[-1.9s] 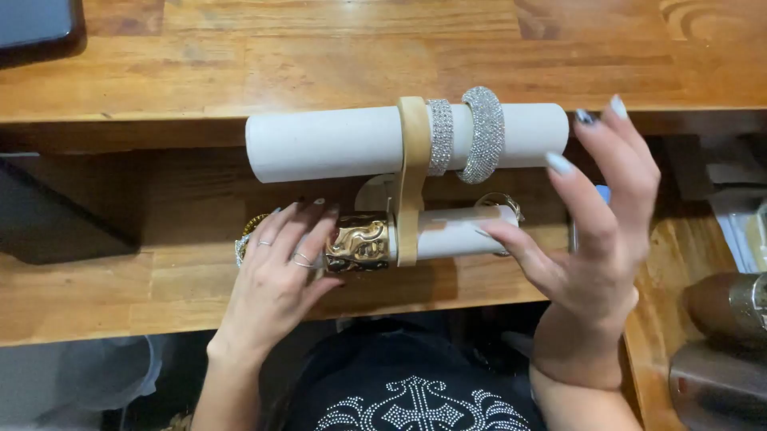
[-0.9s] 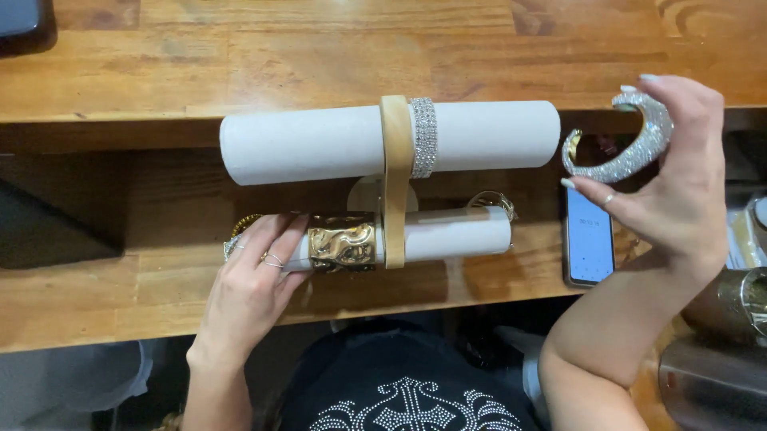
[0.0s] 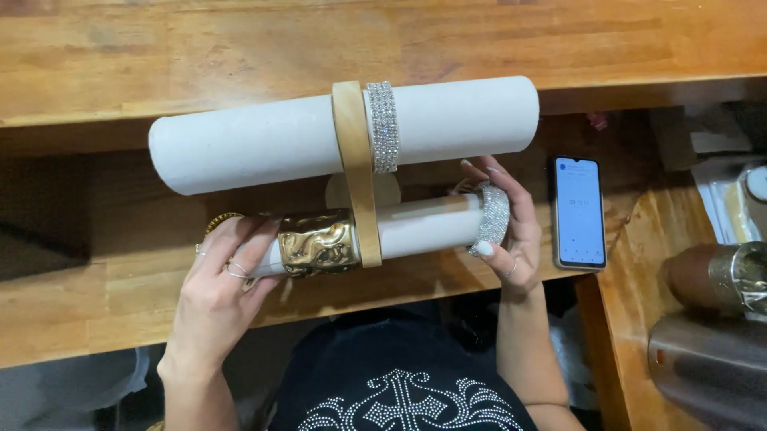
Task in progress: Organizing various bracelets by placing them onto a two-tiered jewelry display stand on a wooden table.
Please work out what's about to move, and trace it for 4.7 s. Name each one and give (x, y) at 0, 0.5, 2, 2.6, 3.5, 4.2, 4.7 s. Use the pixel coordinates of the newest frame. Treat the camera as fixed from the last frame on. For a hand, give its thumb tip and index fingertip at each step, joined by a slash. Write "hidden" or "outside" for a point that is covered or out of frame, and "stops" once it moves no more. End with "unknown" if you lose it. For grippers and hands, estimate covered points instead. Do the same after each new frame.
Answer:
wide domed rhinestone cuff: (493, 218) (482, 230) (476, 215) stops
flat rhinestone band bracelet: (382, 127) (382, 127) (401, 133) (468, 134) (463, 293) (143, 228) (183, 150)
left hand: (270, 264)/(272, 226) (262, 260)/(277, 224) (283, 178)/(221, 93) (287, 169)/(236, 96) (208, 295)/(175, 242) (183, 253)/(103, 195) (220, 196)/(152, 105)
right hand: (483, 249)/(490, 175) (506, 237)/(471, 179) (403, 171)/(388, 75) (457, 166)/(444, 64) (441, 333)/(523, 319) (474, 214)/(590, 125) (461, 147)/(475, 90)

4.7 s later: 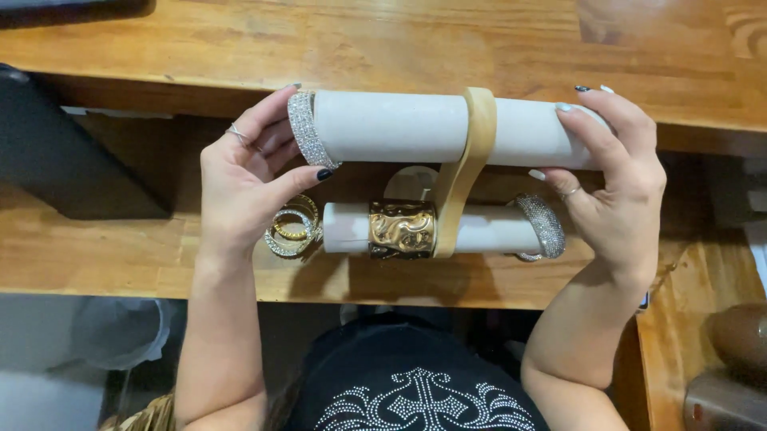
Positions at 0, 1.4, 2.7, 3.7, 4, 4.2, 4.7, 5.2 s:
flat rhinestone band bracelet: (307, 131) (445, 130) (456, 131) stops
double-row crystal bracelet: (289, 231) (289, 231) (289, 231) (274, 209) (270, 162) (306, 127) (311, 132) (338, 138)
left hand: (325, 174)/(292, 91) (422, 175)/(453, 84) (302, 270)/(264, 206) (254, 211)/(260, 202) (255, 175)/(256, 161) (295, 153)/(288, 140) (319, 171)/(301, 88) (333, 190)/(338, 93)
right hand: (543, 163)/(565, 116) (538, 157)/(559, 111) (570, 244)/(593, 212) (539, 237)/(556, 212) (591, 213)/(677, 165) (563, 166)/(619, 96) (560, 168)/(574, 124) (560, 169)/(575, 128)

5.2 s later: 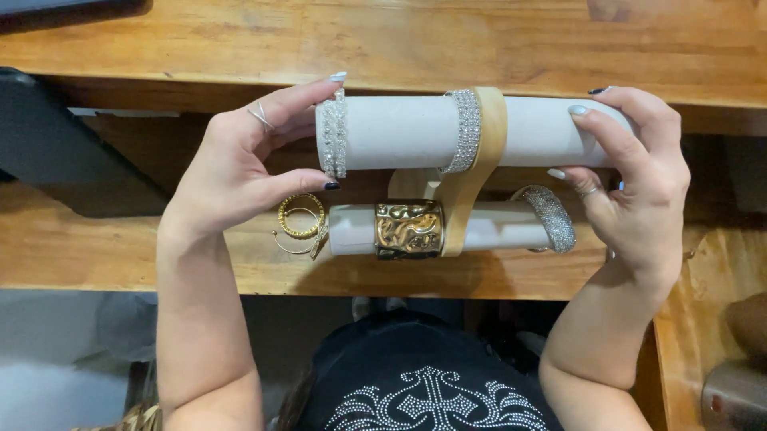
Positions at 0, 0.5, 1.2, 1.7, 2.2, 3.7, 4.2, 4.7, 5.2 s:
double-row crystal bracelet: (334, 133) (393, 122) (400, 124) stops
gold rope knot bracelet: hidden hidden hidden hidden (598, 195) (512, 128) stops
left hand: (332, 186)/(333, 87) (380, 170)/(401, 80) (322, 226)/(275, 155) (353, 246)/(327, 195) (350, 247)/(333, 201) (351, 241)/(337, 194) (343, 243)/(322, 188) (314, 244)/(278, 208) (333, 290)/(321, 271)
right hand: (566, 158)/(581, 115) (557, 156)/(573, 107) (593, 207)/(591, 191) (542, 187)/(572, 220) (632, 192)/(644, 187) (486, 185)/(521, 97) (705, 229)/(751, 200) (529, 254)/(546, 208) (644, 326)/(665, 305)

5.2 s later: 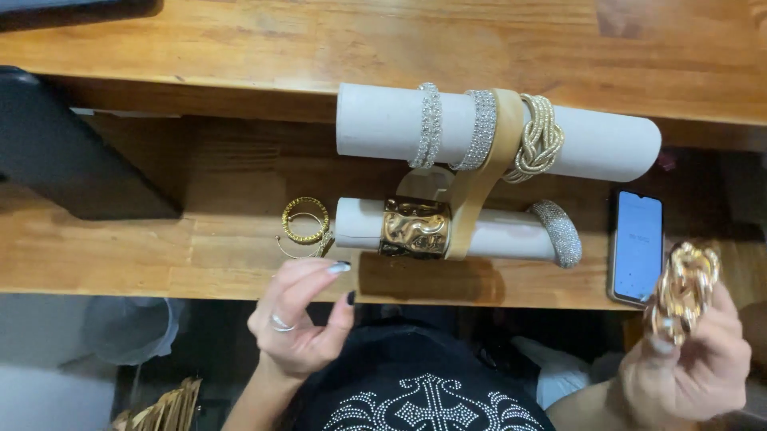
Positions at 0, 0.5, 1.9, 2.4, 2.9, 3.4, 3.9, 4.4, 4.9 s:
gold chain-link bangle: (682, 293) (355, 296) (374, 294) (349, 273) (315, 299) (348, 267) (367, 230) hidden hidden
left hand: (347, 292)/(335, 272) (331, 272)/(345, 252) (348, 350)/(352, 272) (330, 315)/(330, 287) (311, 323)/(304, 319) (328, 296)/(326, 285) (352, 242)/(356, 223) (361, 235)/(367, 209) (361, 252)/(369, 225)
right hand: (656, 330)/(675, 310) (373, 356)/(381, 318) (392, 295)/(401, 261) (372, 267)/(369, 247) (330, 293)/(318, 266) (368, 266)/(380, 255) (349, 206)/(352, 181) (346, 187)/(366, 191) (324, 211)/(358, 176)

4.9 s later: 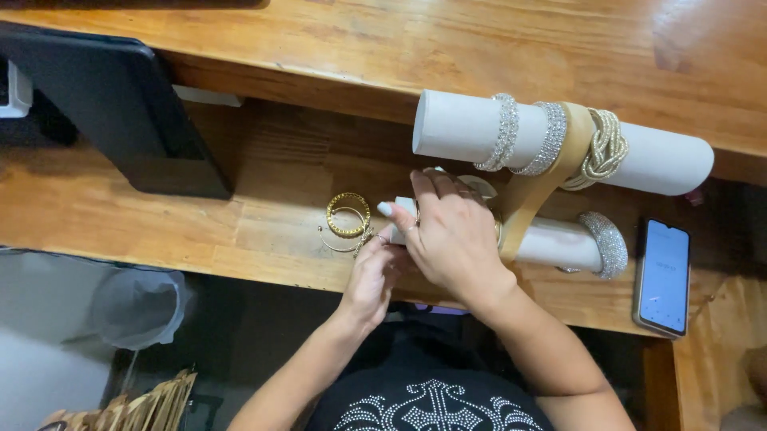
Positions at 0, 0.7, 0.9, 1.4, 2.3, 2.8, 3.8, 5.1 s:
wide domed rhinestone cuff: (608, 244) (608, 244) (613, 246) outside (717, 178) (718, 172) stops
thin rhinestone bangle: hidden hidden hidden (607, 229) (607, 229) (607, 229) (607, 229) (600, 263)
left hand: (402, 252)/(411, 228) (399, 260)/(366, 191) (413, 266)/(397, 186) (408, 258)/(402, 200) (405, 256)/(398, 200) (406, 257)/(396, 198) (413, 270)/(386, 181) (399, 247)/(388, 198)
right hand: (389, 205)/(416, 177) (582, 292)/(641, 220) (633, 284)/(636, 200) outside (638, 212)/(733, 145) (640, 217)/(739, 140) (645, 232)/(653, 221) (579, 315)/(639, 237)

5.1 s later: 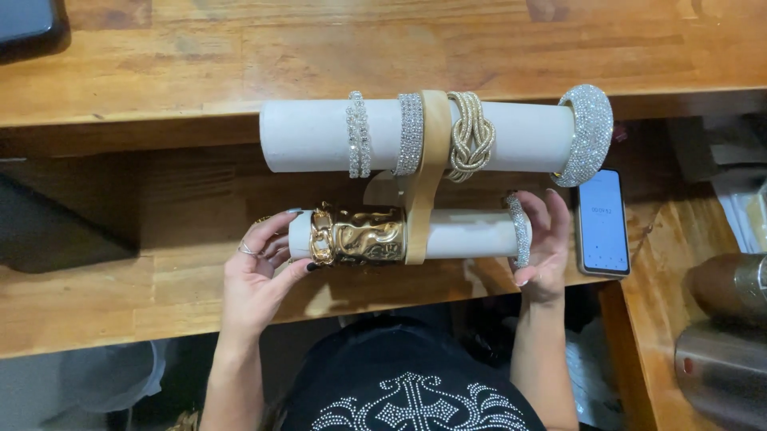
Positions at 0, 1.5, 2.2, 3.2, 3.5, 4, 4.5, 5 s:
thin gold bow cuff: (280, 266) (280, 266) (230, 160) (285, 138) (298, 142) stops
gold beaded bracelet: (262, 224) (262, 224) (262, 224) (262, 224) (262, 224) (262, 224) (165, 269) (472, 330)
left hand: (317, 262)/(293, 214) (298, 258)/(279, 262) (223, 194)/(215, 202) (305, 176)/(283, 90) (332, 199)/(284, 78) (296, 254)/(237, 191) (211, 266)/(137, 251) (467, 357)/(464, 335)
right hand: (515, 284)/(558, 191) (558, 292)/(617, 207) (595, 266)/(655, 190) (531, 164)/(579, 100) (536, 170)/(592, 86) (624, 170)/(629, 98) unknown

